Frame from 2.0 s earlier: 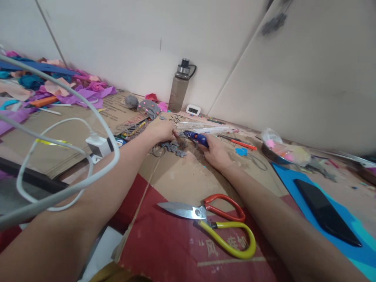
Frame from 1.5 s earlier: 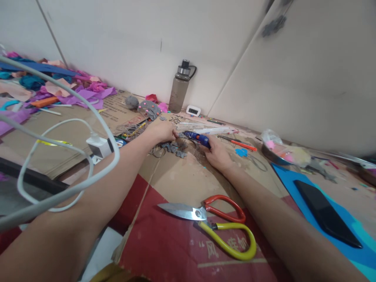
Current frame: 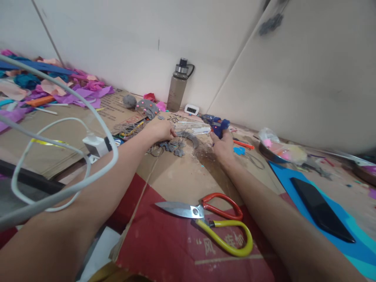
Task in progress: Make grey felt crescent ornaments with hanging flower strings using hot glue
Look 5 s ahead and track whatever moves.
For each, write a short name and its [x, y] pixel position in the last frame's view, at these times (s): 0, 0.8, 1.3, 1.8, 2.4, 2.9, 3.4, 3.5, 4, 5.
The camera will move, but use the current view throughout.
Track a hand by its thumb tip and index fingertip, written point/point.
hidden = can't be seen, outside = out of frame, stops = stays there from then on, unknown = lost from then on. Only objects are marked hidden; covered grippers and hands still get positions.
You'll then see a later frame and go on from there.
blue hot glue gun: [218, 126] [199, 133] [196, 136] [204, 131] [204, 133] [205, 131] [202, 133] [204, 132] [201, 132] [225, 137]
left hand: [170, 138]/[174, 136] [171, 138]/[174, 135] [171, 138]/[173, 136] [169, 137]/[174, 136] [172, 132]/[176, 132] [171, 135]/[173, 136] [170, 134]/[172, 136] [171, 134]/[172, 136] [172, 136]/[174, 137] [171, 127]/[173, 127]
right hand: [210, 132]/[212, 125] [199, 141]/[198, 134] [198, 142]/[196, 135] [202, 139]/[201, 133] [202, 140]/[201, 135] [204, 139]/[203, 134] [201, 140]/[199, 135] [201, 139]/[200, 134] [200, 139]/[198, 135] [224, 137]/[222, 141]

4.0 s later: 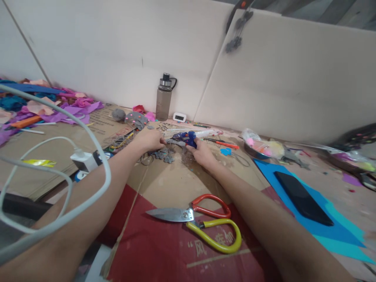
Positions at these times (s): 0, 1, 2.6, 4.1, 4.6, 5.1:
blue hot glue gun: [187, 139] [209, 142] [231, 160] stops
left hand: [161, 145]/[164, 146] [160, 137]/[162, 137] [162, 126]/[158, 129] [202, 154]/[198, 156] [202, 155]/[193, 155] [200, 148]/[194, 152]
right hand: [188, 146]/[187, 142] [209, 142]/[208, 146] [208, 157]/[202, 160] [197, 152]/[198, 150] [196, 153]/[197, 151] [204, 149]/[199, 148]

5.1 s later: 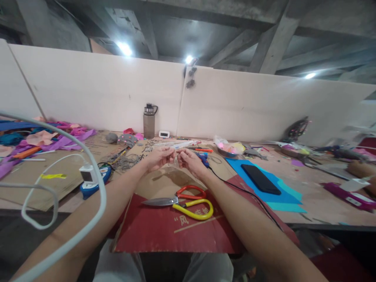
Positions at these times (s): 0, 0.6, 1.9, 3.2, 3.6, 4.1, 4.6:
left hand: [176, 150]/[173, 155] [180, 157]/[178, 156] [183, 156]/[177, 157] [176, 160]/[181, 161] [178, 162]/[180, 165] [180, 164]/[181, 166] [169, 151]/[172, 152]
right hand: [180, 152]/[178, 153] [179, 154]/[178, 159] [179, 154]/[176, 156] [176, 159]/[172, 160] [178, 159]/[172, 164] [178, 162]/[175, 166] [177, 160]/[169, 165]

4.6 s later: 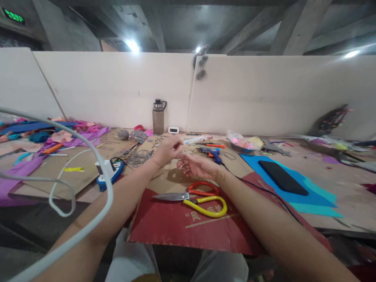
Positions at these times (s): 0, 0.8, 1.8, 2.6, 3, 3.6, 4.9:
grey felt crescent with flower strings: hidden [173, 149] [174, 140] [178, 133] [178, 136] [180, 137] [181, 138]
left hand: [179, 146]/[182, 146] [163, 150]/[163, 148] [161, 138]/[165, 142] [166, 133]/[170, 137] [168, 133]/[172, 138] [173, 138]/[174, 137] [180, 144]/[179, 143]
right hand: [187, 154]/[179, 159] [186, 150]/[184, 152] [180, 143]/[183, 146] [189, 138]/[190, 140] [187, 140]/[185, 141] stops

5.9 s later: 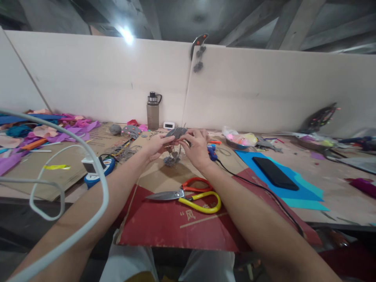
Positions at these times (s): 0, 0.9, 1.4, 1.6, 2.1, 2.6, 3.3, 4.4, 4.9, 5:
grey felt crescent with flower strings: [178, 132] [179, 127] [171, 116] [168, 113] [165, 119] [163, 120] [167, 126] stops
scissors with red and yellow handles: [180, 194] [180, 194] [180, 194] [180, 194] [179, 163] [188, 137] [189, 139] stops
left hand: [176, 137]/[177, 138] [170, 134]/[171, 135] [158, 124]/[160, 125] [153, 121]/[155, 122] [150, 122]/[153, 124] [148, 122]/[152, 122] [155, 126]/[160, 126] [159, 127]/[161, 128] stops
right hand: [181, 140]/[180, 140] [189, 129]/[188, 135] [190, 141]/[190, 141] [194, 183]/[187, 177] [193, 178]/[178, 162] [191, 145]/[188, 136] [195, 145]/[194, 137] stops

